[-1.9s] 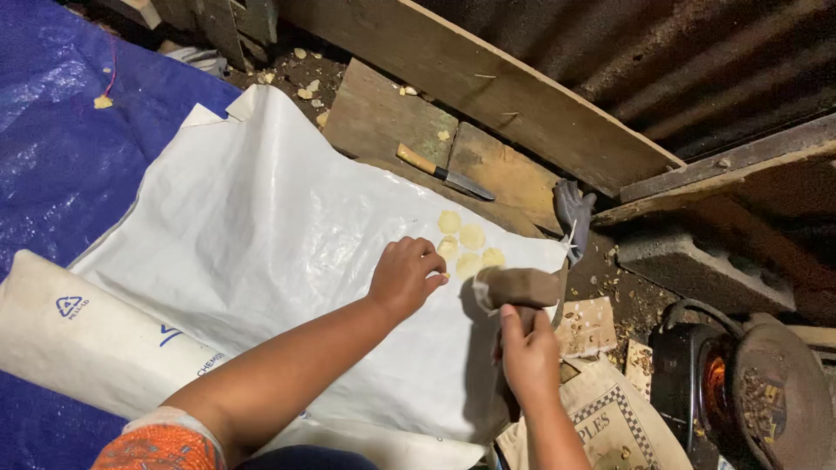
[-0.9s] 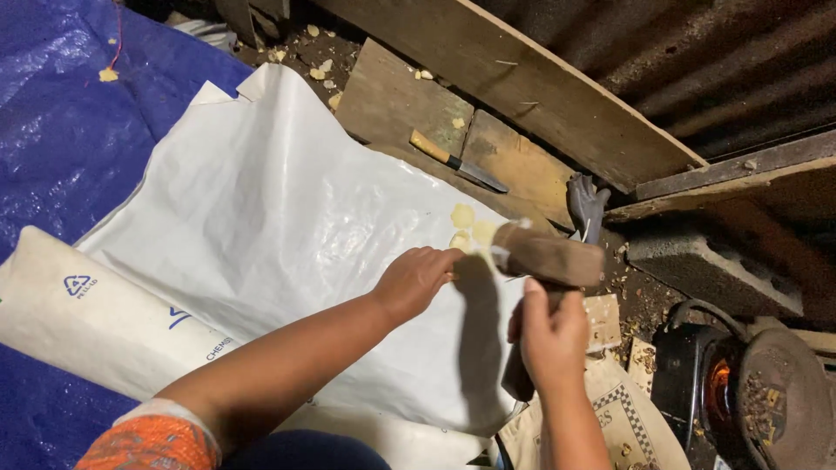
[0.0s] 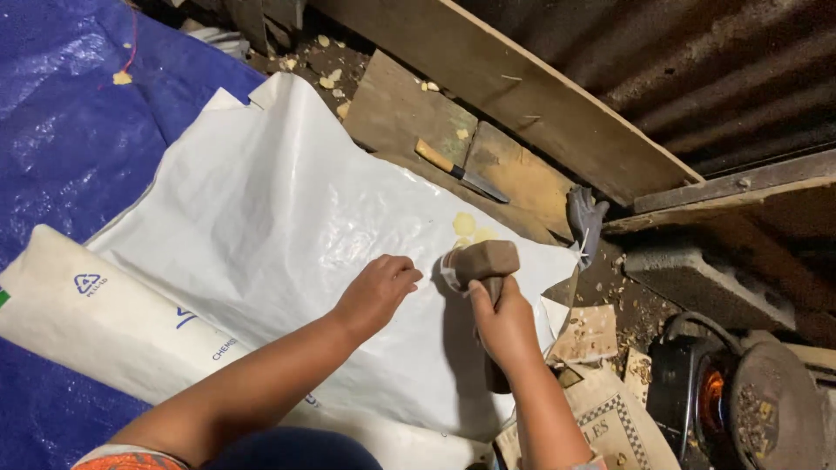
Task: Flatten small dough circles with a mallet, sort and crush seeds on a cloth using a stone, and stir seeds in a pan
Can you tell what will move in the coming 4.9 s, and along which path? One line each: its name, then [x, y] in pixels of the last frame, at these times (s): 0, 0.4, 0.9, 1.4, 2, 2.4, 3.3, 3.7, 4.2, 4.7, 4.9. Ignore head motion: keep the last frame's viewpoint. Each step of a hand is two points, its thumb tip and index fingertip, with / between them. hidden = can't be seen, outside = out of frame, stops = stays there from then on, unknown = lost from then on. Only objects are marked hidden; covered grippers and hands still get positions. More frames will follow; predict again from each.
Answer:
heavy mallet with dark wooden handle: [485, 270] [492, 263] [539, 252] [482, 246] [471, 219] [440, 284] [392, 266] stops
handful of roasted seeds: hidden hidden hidden hidden hidden hidden [780, 448] [770, 412] [729, 468] outside outside
left hand: [416, 285]/[419, 277] [417, 263]/[424, 259] [426, 253]/[445, 221] [405, 254]/[409, 226] [404, 253]/[409, 230] [404, 244]/[408, 219] outside [663, 440]/[663, 435] [674, 429]/[688, 446] outside outside
right hand: [471, 287]/[489, 291] [481, 278]/[497, 282] [505, 272]/[505, 276] [463, 262]/[484, 262] [452, 238]/[476, 243] [431, 308]/[454, 303] [785, 467]/[778, 462] [748, 416]/[751, 413] outside/[731, 462] outside outside

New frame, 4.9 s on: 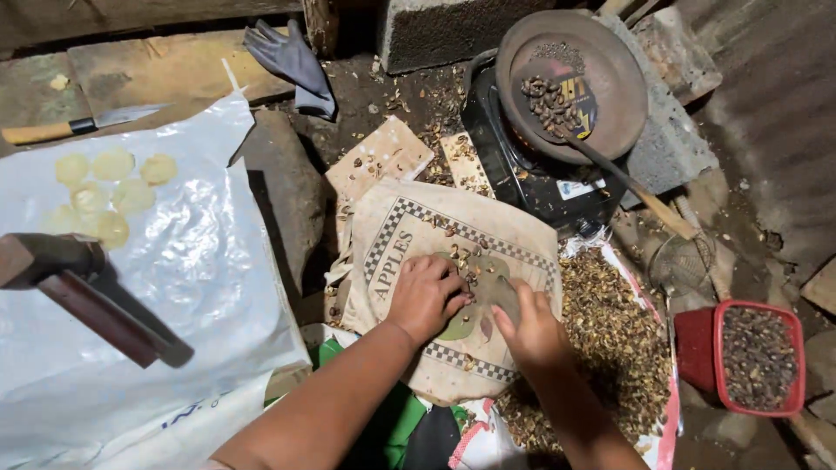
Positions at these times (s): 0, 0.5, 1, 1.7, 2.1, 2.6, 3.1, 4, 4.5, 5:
round grey stone: [503, 300] [489, 293] [466, 276] [455, 270] [468, 277] [472, 262] [466, 265] [446, 270] [464, 258] [457, 260]
left hand: [464, 298]/[462, 285] [442, 289]/[441, 280] [433, 281]/[439, 265] [432, 279]/[434, 256] [433, 275]/[436, 255] [443, 269]/[437, 262] [425, 270]/[426, 259] [424, 271]/[418, 258] [434, 269]/[429, 253] [411, 265]/[416, 250]
right hand: [493, 311]/[509, 280] [483, 307]/[491, 278] [463, 284]/[469, 253] [459, 286]/[463, 254] [462, 286]/[470, 256] [467, 270]/[473, 240] [460, 274]/[465, 245] [439, 284]/[434, 257] [458, 270]/[463, 237] [449, 266]/[453, 238]

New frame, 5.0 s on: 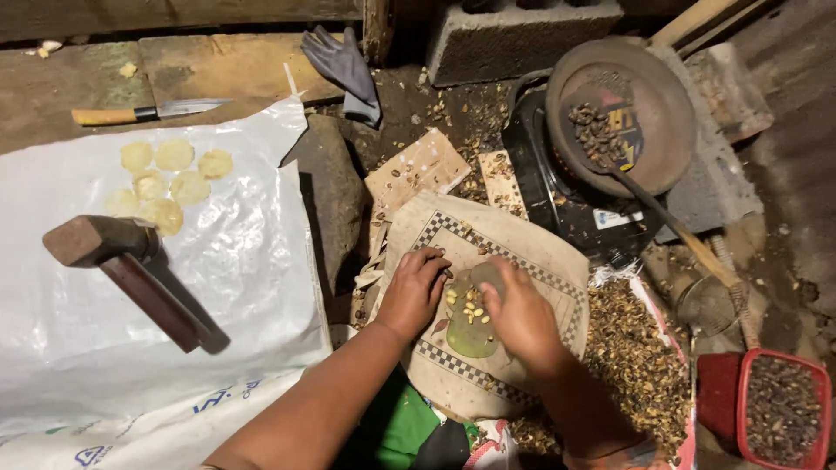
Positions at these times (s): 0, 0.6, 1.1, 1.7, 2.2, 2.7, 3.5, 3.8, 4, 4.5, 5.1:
round grey stone: [487, 281] [477, 275] [470, 264] [460, 269] [462, 261] [507, 268] hidden hidden hidden [519, 272] [519, 272]
left hand: [441, 280]/[448, 267] [436, 285]/[449, 270] [440, 281]/[442, 247] [435, 270]/[435, 262] [430, 276]/[428, 264] [422, 282]/[426, 262] [339, 179]/[335, 170] [332, 175]/[329, 169] [333, 178]/[331, 176] [473, 370]/[469, 348] [437, 309]/[432, 326]
right hand: [481, 287]/[487, 259] [474, 286]/[478, 257] [469, 280]/[473, 249] [456, 286]/[453, 256] [460, 271]/[463, 241] [491, 298]/[494, 260] [444, 110]/[443, 109] [434, 104]/[443, 93] [445, 126]/[445, 124] [477, 342]/[474, 371] [489, 321]/[488, 315]

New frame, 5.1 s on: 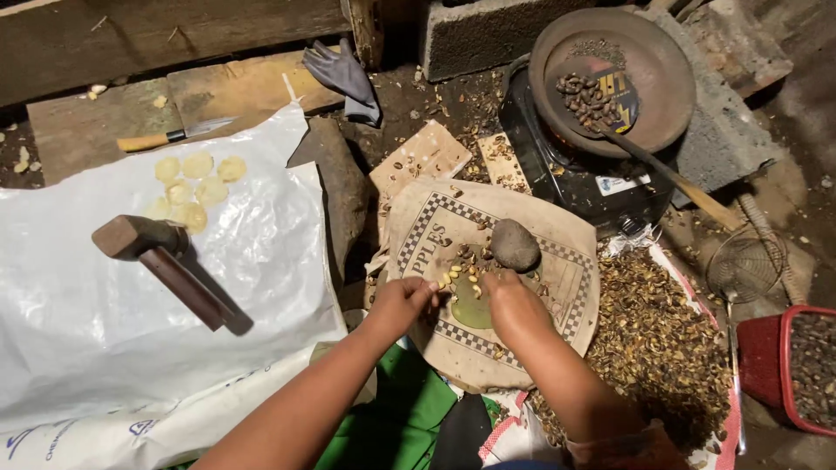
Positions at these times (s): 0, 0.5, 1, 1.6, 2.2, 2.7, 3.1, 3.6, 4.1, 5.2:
heavy mallet with dark wooden handle: [148, 249] [148, 249] [148, 249] [148, 249] [148, 249] [148, 249] [152, 212] [133, 177] [117, 165] [113, 187]
handful of roasted seeds: [458, 279] [461, 270] [415, 286] [413, 293] [400, 306] [20, 182] hidden hidden hidden hidden
left hand: [436, 287]/[434, 304] [439, 286]/[445, 278] [418, 260]/[422, 273] [419, 263]/[424, 279] [404, 280]/[412, 284] [53, 137]/[74, 151] [108, 211]/[104, 205] [109, 200]/[114, 186] [81, 235]/[81, 225] [80, 241]/[80, 232]
right hand: [491, 297]/[490, 291] [472, 283]/[477, 279] [463, 269]/[465, 271] [473, 273]/[472, 271] [452, 292]/[454, 289] [221, 269]/[230, 252] [140, 235]/[173, 227] [122, 196]/[152, 198] [101, 185]/[144, 174] [98, 210]/[136, 186]

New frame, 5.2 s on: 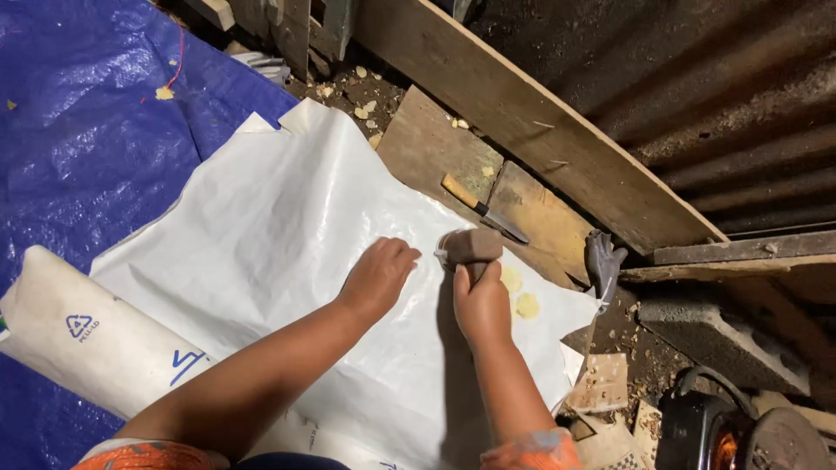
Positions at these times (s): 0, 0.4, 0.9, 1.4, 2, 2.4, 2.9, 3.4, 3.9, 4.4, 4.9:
heavy mallet with dark wooden handle: [473, 253] [483, 269] [464, 276] [468, 272] [586, 277] [459, 274] [468, 271] [520, 281] [447, 284] [447, 344] [452, 356]
left hand: [413, 265]/[417, 257] [419, 278]/[425, 265] [406, 285]/[409, 258] [398, 274]/[396, 274] [427, 283]/[436, 277] [404, 283]/[406, 265] [397, 279]/[399, 272] [400, 293]/[407, 281] [376, 273]/[380, 269] [369, 257]/[374, 249] [375, 297]/[388, 281]
right hand: [460, 270]/[487, 269] [469, 286]/[486, 295] [452, 294]/[474, 296] [447, 289]/[468, 301] [564, 303]/[569, 312] [449, 294]/[472, 296] [458, 290]/[482, 295] [497, 310]/[510, 321] [431, 304]/[455, 300] [435, 374]/[453, 372] [439, 387]/[457, 375]

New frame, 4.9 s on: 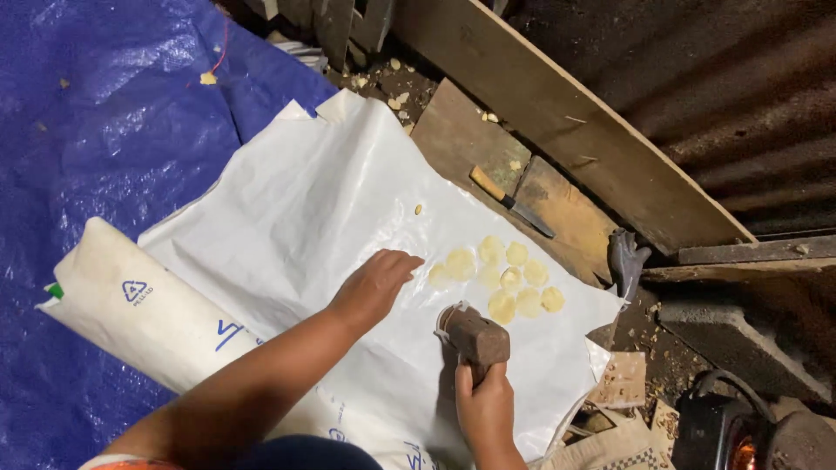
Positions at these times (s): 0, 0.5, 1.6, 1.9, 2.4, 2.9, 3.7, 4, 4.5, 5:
heavy mallet with dark wooden handle: [477, 342] [532, 293] [497, 378] [498, 377] [498, 379] [498, 380] [502, 306] [492, 315] [517, 311] [488, 308]
left hand: [406, 279]/[420, 264] [423, 275]/[439, 259] [428, 217]/[425, 211] [455, 309]/[462, 302] [451, 313]/[457, 304] [438, 315]/[460, 301] [422, 322]/[440, 289] [401, 326]/[409, 313] [445, 317]/[463, 306] [421, 285]/[430, 261]
right hand: [464, 371]/[481, 361] [501, 329]/[499, 319] [484, 408]/[502, 408] [486, 406]/[501, 401] [485, 409]/[504, 402] [486, 408]/[505, 401] [496, 325]/[511, 337] [483, 332]/[503, 328] [503, 330]/[513, 344] [473, 327]/[494, 331]

